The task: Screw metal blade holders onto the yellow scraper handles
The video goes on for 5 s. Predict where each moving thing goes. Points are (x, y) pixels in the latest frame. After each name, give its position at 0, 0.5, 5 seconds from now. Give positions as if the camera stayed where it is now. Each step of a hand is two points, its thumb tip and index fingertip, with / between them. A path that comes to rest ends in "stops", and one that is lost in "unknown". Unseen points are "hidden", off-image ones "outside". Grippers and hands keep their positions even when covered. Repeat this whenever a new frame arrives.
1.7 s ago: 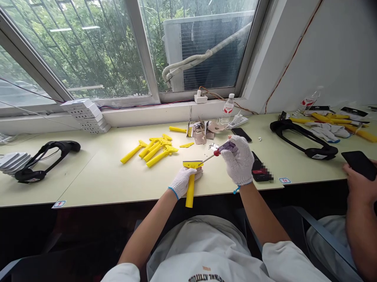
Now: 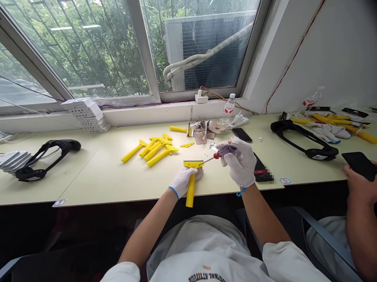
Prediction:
yellow scraper with metal blade: (192, 181) (192, 181) (190, 174)
screwdriver with purple and red handle: (216, 156) (217, 155) (227, 148)
left hand: (198, 171)/(200, 164) (199, 171)/(200, 165) (184, 160)/(189, 157)
right hand: (225, 155)/(228, 144) (220, 153)/(230, 141) (352, 158)/(333, 169)

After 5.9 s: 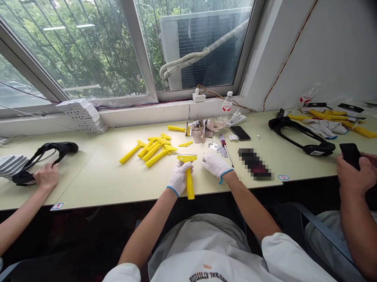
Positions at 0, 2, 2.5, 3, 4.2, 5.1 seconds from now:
yellow scraper with metal blade: (188, 175) (193, 164) (187, 169) (187, 171) (189, 172) (191, 177)
left hand: (192, 162)/(189, 157) (188, 171)/(197, 162) (191, 166)/(189, 156) (192, 164)/(187, 155) (194, 165)/(189, 157) (198, 169)/(196, 161)

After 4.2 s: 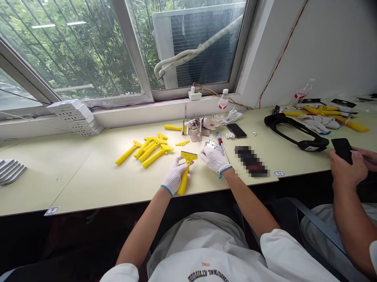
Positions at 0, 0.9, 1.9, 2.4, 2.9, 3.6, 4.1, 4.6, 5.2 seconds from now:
screwdriver with purple and red handle: (222, 145) (222, 145) hidden hidden (220, 128) (232, 142) (228, 148) (221, 144) (218, 145)
left hand: (190, 164)/(186, 156) (194, 168)/(192, 159) stops
right hand: (358, 152)/(326, 171) (352, 150)/(339, 159) unknown

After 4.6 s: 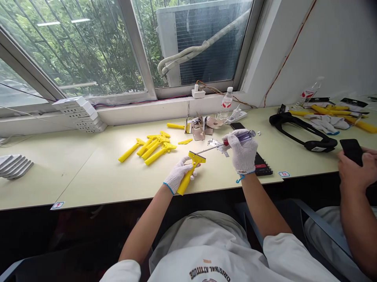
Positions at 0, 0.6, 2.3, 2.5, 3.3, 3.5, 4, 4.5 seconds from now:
screwdriver with purple and red handle: (224, 143) (222, 144) (215, 146) (215, 146) (218, 147) stops
right hand: (230, 136)/(232, 136) (227, 138)/(224, 135) (230, 150)/(227, 123) unknown

